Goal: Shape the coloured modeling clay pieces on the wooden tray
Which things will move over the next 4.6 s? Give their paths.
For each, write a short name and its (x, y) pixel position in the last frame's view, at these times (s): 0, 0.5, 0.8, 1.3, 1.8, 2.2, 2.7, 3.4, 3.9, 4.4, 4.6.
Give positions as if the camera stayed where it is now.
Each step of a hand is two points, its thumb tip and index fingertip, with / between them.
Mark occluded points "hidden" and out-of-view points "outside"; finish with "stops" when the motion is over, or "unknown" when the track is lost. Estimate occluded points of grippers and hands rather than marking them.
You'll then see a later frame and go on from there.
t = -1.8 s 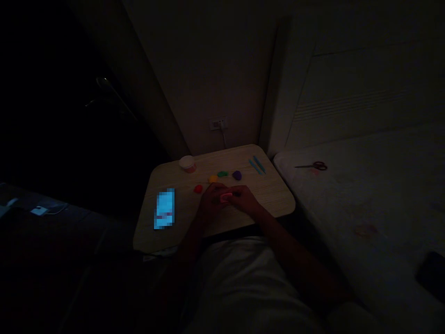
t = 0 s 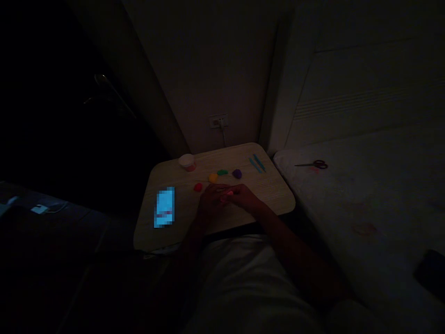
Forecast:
left hand: (230, 198)/(233, 191) (230, 198)/(233, 192) (231, 197)/(233, 193) (231, 197)/(232, 192) (230, 196)/(232, 192) (230, 197)/(231, 192) (230, 197)/(227, 186) (226, 192)/(224, 188) (225, 192)/(222, 191) (226, 193)/(223, 188) (224, 192)/(223, 187)
right hand: (222, 200)/(222, 199) (221, 200)/(220, 200) (222, 200)/(221, 199) (224, 195)/(222, 196) (224, 199)/(221, 197) (225, 196)/(223, 196) (230, 190)/(226, 192) (226, 190)/(226, 188) (225, 193)/(227, 189) (227, 190)/(228, 190) (228, 190)/(228, 188)

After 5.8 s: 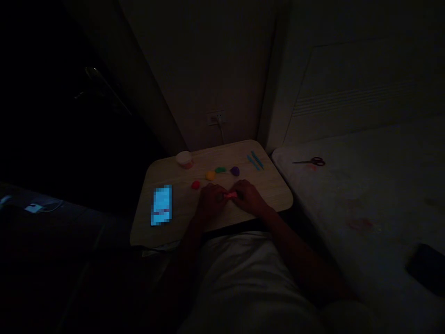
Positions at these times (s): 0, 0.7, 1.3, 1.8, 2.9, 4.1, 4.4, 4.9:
light blue plastic sculpting tool: (253, 161) (253, 161) (253, 161) (253, 161) (249, 164) (232, 194) (231, 194) (240, 181)
right hand: (230, 197)/(229, 195) (230, 195)/(228, 194) (232, 192)/(230, 194) (231, 194)/(229, 193) (249, 167)/(253, 166) (235, 200)/(237, 200) (233, 199)/(236, 200) (239, 187)/(242, 191)

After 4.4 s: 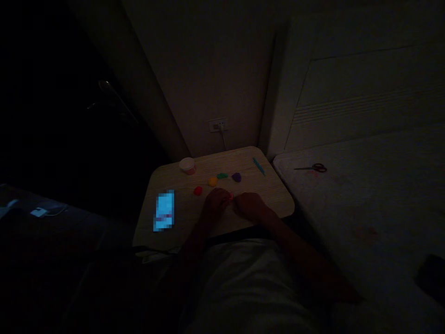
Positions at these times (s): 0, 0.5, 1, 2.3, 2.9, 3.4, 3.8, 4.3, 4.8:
light blue plastic sculpting tool: (233, 199) (242, 187) (237, 187) (233, 194) (233, 195) (232, 195) (235, 197) (237, 193) (233, 194)
left hand: (232, 199)/(233, 199) (229, 198)/(230, 197) (220, 197)/(227, 195) (227, 198)/(231, 197) stops
right hand: (235, 205)/(238, 206) (241, 193)/(244, 197) (241, 193)/(239, 194) (238, 204)/(233, 196) (238, 205)/(233, 198) (238, 200)/(236, 201) (240, 205)/(238, 204) (243, 199)/(241, 197) (235, 201)/(235, 199)

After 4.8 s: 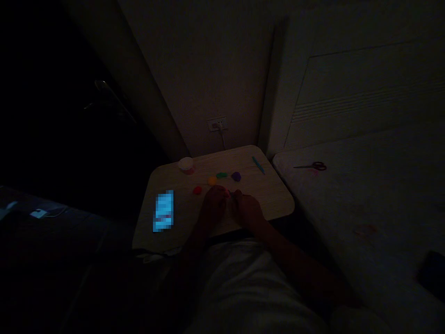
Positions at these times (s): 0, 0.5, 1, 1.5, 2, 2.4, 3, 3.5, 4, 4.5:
left hand: (225, 199)/(230, 198) (225, 198)/(230, 197) (227, 198)/(227, 196) (224, 198)/(225, 189) (227, 199)/(229, 193) (227, 199)/(230, 197) (225, 198)/(225, 193) (228, 197)/(220, 185) (227, 196)/(229, 193) (226, 197)/(226, 197)
right hand: (234, 200)/(235, 199) (236, 202)/(235, 200) (245, 196)/(244, 192) (236, 192)/(237, 188) (229, 195)/(233, 194) (233, 192)/(234, 192) (232, 196)/(233, 195) (227, 197)/(232, 198) (240, 193)/(239, 191) (235, 198)/(237, 198)

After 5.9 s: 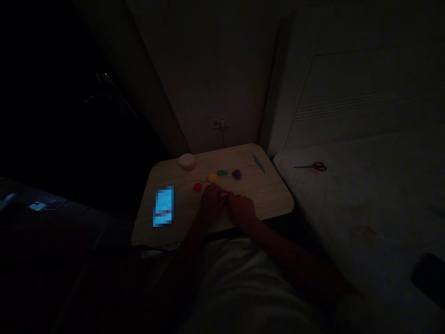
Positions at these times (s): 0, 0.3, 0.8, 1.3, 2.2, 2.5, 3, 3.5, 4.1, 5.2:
light blue plastic sculpting tool: (227, 196) (232, 198) (233, 193) (229, 193) (233, 185) (238, 183) (230, 194) (235, 190) (235, 199) (237, 205)
left hand: (225, 194)/(224, 196) (225, 195)/(224, 196) (224, 195)/(225, 193) (224, 194)/(224, 195) (221, 189)/(221, 184) (224, 191)/(222, 191) (225, 195)/(223, 191) (225, 195)/(224, 195) (225, 194)/(221, 194) (234, 200)/(230, 202)
right hand: (230, 199)/(230, 198) (237, 205)/(235, 204) (239, 198)/(240, 199) (230, 196)/(232, 198) (236, 191)/(237, 193) (240, 189)/(236, 189) (231, 196)/(223, 192) (236, 192)/(231, 187) (226, 199)/(226, 195) (235, 202)/(230, 196)

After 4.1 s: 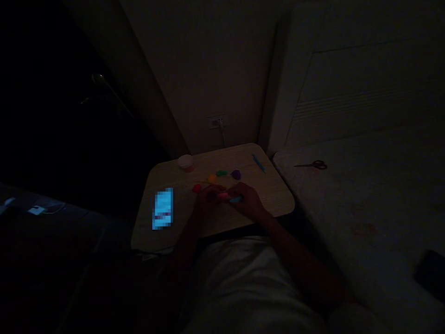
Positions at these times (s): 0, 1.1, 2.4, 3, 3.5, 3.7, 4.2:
pink modeling clay piece: (223, 195) (229, 198) (233, 198) stops
light blue plastic sculpting tool: (235, 199) (237, 205) (244, 202) (245, 195) (239, 200) (238, 199) (238, 194)
left hand: (225, 195)/(221, 194) (234, 201)/(230, 203) (231, 204)/(232, 204) (230, 203)/(229, 199) (231, 202)/(229, 198) (232, 203)/(232, 199) (229, 201)/(233, 201)
right hand: (226, 199)/(226, 196) (235, 202)/(230, 197) (237, 200)/(234, 196) (238, 195)/(236, 191) (234, 202)/(233, 198) (233, 201)/(234, 198) (232, 197)/(237, 199)

